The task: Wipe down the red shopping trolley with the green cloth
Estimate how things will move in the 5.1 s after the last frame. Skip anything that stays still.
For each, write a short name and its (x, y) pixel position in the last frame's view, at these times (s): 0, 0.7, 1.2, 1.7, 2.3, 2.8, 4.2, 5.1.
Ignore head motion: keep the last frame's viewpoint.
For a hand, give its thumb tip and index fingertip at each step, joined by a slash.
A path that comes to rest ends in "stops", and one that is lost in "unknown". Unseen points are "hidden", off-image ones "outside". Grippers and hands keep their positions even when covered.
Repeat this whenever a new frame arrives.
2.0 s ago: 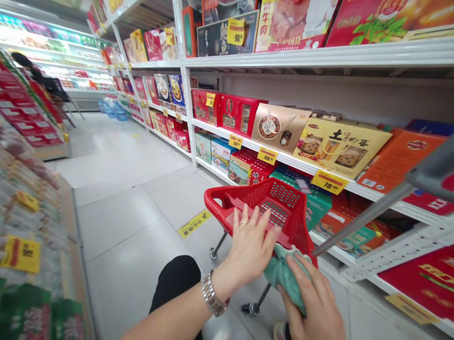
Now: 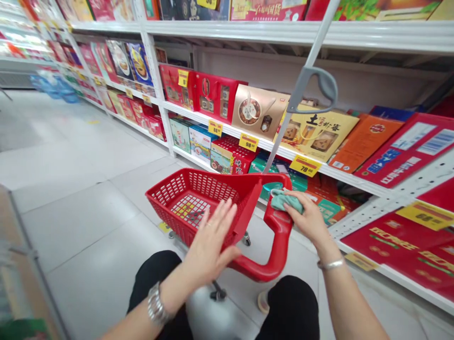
red shopping trolley: (216, 210) (213, 217) (228, 213) (237, 201) (236, 204) (240, 205) (230, 260) (217, 229)
green cloth: (285, 200) (266, 250) (289, 222) (221, 245) (277, 195) (247, 237) (269, 311) (261, 283)
left hand: (238, 248)/(235, 209) (230, 220)/(226, 207) (173, 213)/(168, 206) (209, 225)/(205, 215) (226, 243)/(224, 235) (226, 249)/(222, 238) (215, 259)/(216, 242) (248, 277)/(239, 250)
right hand: (284, 203)/(283, 197) (271, 256)/(261, 242) (284, 226)/(284, 215) (224, 236)/(213, 231) (263, 201)/(262, 193) (239, 248)/(235, 234) (268, 333)/(259, 304) (263, 296)/(257, 274)

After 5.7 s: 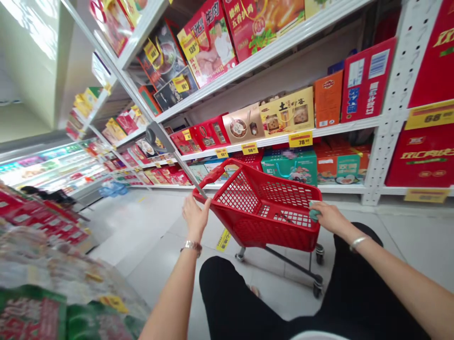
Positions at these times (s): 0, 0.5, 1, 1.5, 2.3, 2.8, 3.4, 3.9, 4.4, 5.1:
red shopping trolley: (262, 210) (265, 206) (265, 214) (265, 216) (265, 221) (260, 219) (259, 213) (255, 217) (254, 213) (252, 216)
green cloth: (314, 212) (321, 206) (294, 202) (277, 219) (298, 214) (292, 211) (252, 232) (280, 214) (258, 226) (298, 192)
left hand: (208, 199)/(195, 193) (214, 194)/(210, 194) (223, 210)/(220, 199) (223, 219)/(217, 211) (231, 225)/(218, 220) (235, 224)/(219, 225) (237, 226)/(221, 233) (236, 225)/(221, 231) (231, 227)/(216, 225) (233, 225)/(222, 228)
right hand: (318, 214)/(306, 211) (325, 210)/(313, 204) (297, 212)/(290, 191) (290, 223)/(277, 214) (285, 228)/(274, 209) (288, 224)/(282, 209) (258, 241)/(243, 233) (288, 228)/(269, 217) (268, 236)/(251, 227) (307, 197)/(292, 194)

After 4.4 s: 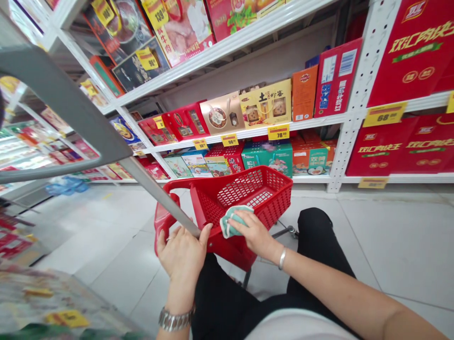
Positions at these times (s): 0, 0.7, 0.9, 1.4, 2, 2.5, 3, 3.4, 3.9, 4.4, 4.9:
red shopping trolley: (231, 208) (228, 211) (228, 213) (227, 214) (230, 221) (229, 215) (230, 219) (231, 215) (232, 221) (233, 217) (230, 220)
green cloth: (234, 221) (273, 185) (265, 193) (225, 230) (257, 206) (223, 232) (260, 203) (230, 231) (272, 199) (241, 224) (251, 215)
left hand: (205, 225)/(190, 224) (207, 223)/(196, 226) (206, 226)/(193, 223) (202, 236)/(190, 233) (211, 234)/(199, 232) (207, 236)/(196, 237) (209, 234)/(198, 237) (208, 239)/(194, 230) (213, 237)/(198, 233) (215, 235)/(202, 234) (210, 237)/(198, 233)
right hand: (244, 230)/(227, 222) (282, 189)/(269, 187) (272, 201)/(258, 196) (240, 235)/(219, 227) (269, 214)/(252, 206) (236, 239)/(217, 228) (268, 209)/(253, 204) (244, 237)/(223, 229) (282, 206)/(267, 198) (251, 234)/(234, 222) (263, 220)/(247, 212)

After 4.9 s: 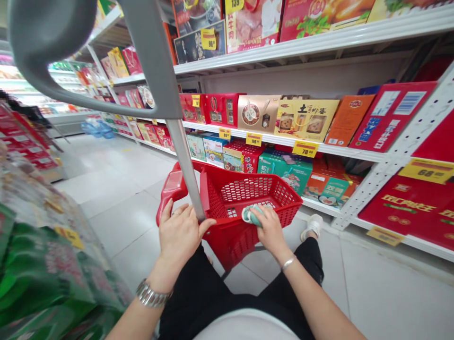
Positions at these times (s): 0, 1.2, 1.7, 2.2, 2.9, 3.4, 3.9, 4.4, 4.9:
red shopping trolley: (234, 210) (244, 206) (246, 206) (247, 206) (246, 204) (244, 206) (240, 207) (242, 208) (245, 206)
green cloth: (253, 214) (269, 213) (273, 211) (267, 211) (276, 206) (282, 207) (240, 215) (279, 211) (223, 217)
left hand: (213, 217)/(201, 209) (206, 188)/(197, 190) (210, 193)/(202, 194) (220, 198)/(205, 199) (219, 197)/(205, 199) (217, 198)/(200, 200) (211, 202)/(196, 203) (216, 202)/(199, 205) (218, 202)/(204, 205)
right hand: (262, 223)/(250, 210) (276, 221)/(267, 209) (280, 220)/(270, 208) (272, 219)/(262, 206) (284, 214)/(273, 202) (286, 215)/(276, 202) (251, 222)/(238, 208) (286, 219)/(274, 207) (231, 220)/(220, 207)

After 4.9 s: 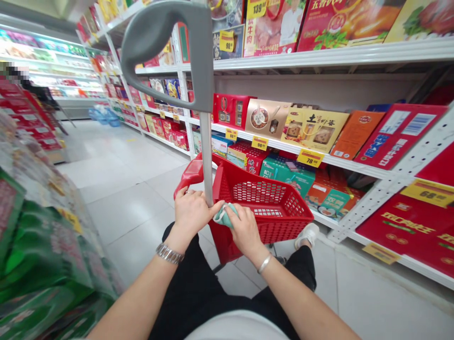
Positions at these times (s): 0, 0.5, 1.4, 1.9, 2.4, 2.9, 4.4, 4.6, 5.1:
red shopping trolley: (248, 208) (245, 208) (246, 211) (244, 209) (246, 215) (247, 217) (243, 218) (236, 218) (239, 214)
green cloth: (226, 216) (261, 219) (267, 221) (219, 221) (272, 224) (274, 226) (287, 227) (287, 227) (282, 227)
left hand: (223, 200)/(208, 202) (219, 201)/(203, 200) (217, 206)/(205, 209) (209, 203)/(202, 205) (214, 207)/(203, 207) (215, 211)/(204, 213) (204, 214)/(197, 215) (198, 222)/(201, 221) (235, 214)/(223, 206)
right hand: (232, 220)/(223, 206) (271, 225)/(261, 212) (273, 226)/(264, 214) (231, 226)/(220, 210) (280, 230)/(269, 217) (283, 232)/(272, 219) (295, 233)/(284, 220) (294, 233)/(283, 221) (290, 233)/(279, 220)

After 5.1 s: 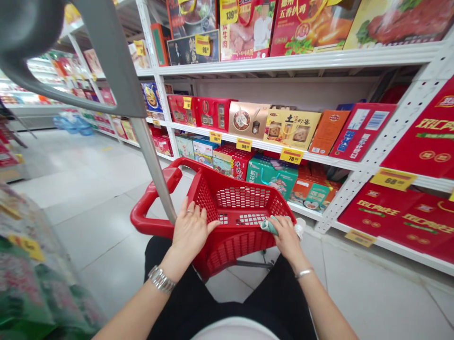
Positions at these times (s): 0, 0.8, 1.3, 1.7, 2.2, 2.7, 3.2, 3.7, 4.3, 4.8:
red shopping trolley: (226, 219) (220, 216) (221, 216) (229, 211) (232, 212) (229, 213) (232, 207) (227, 204) (222, 206) (232, 204)
green cloth: (269, 227) (237, 230) (266, 228) (264, 233) (217, 223) (254, 234) (270, 234) (227, 224) (260, 238) (257, 241)
left hand: (219, 219)/(208, 212) (203, 213)/(199, 212) (204, 212)/(199, 212) (206, 204)/(201, 210) (209, 204)/(205, 210) (206, 202)/(203, 206) (214, 199)/(209, 204) (217, 203)/(216, 210) (213, 204)/(215, 209) (220, 200)/(219, 207)
right hand: (277, 232)/(266, 220) (242, 235)/(237, 221) (267, 232)/(264, 224) (267, 237)/(266, 228) (219, 234)/(221, 218) (260, 239)/(256, 226) (274, 238)/(273, 233) (230, 233)/(232, 222) (265, 243)/(259, 233) (266, 249)/(260, 237)

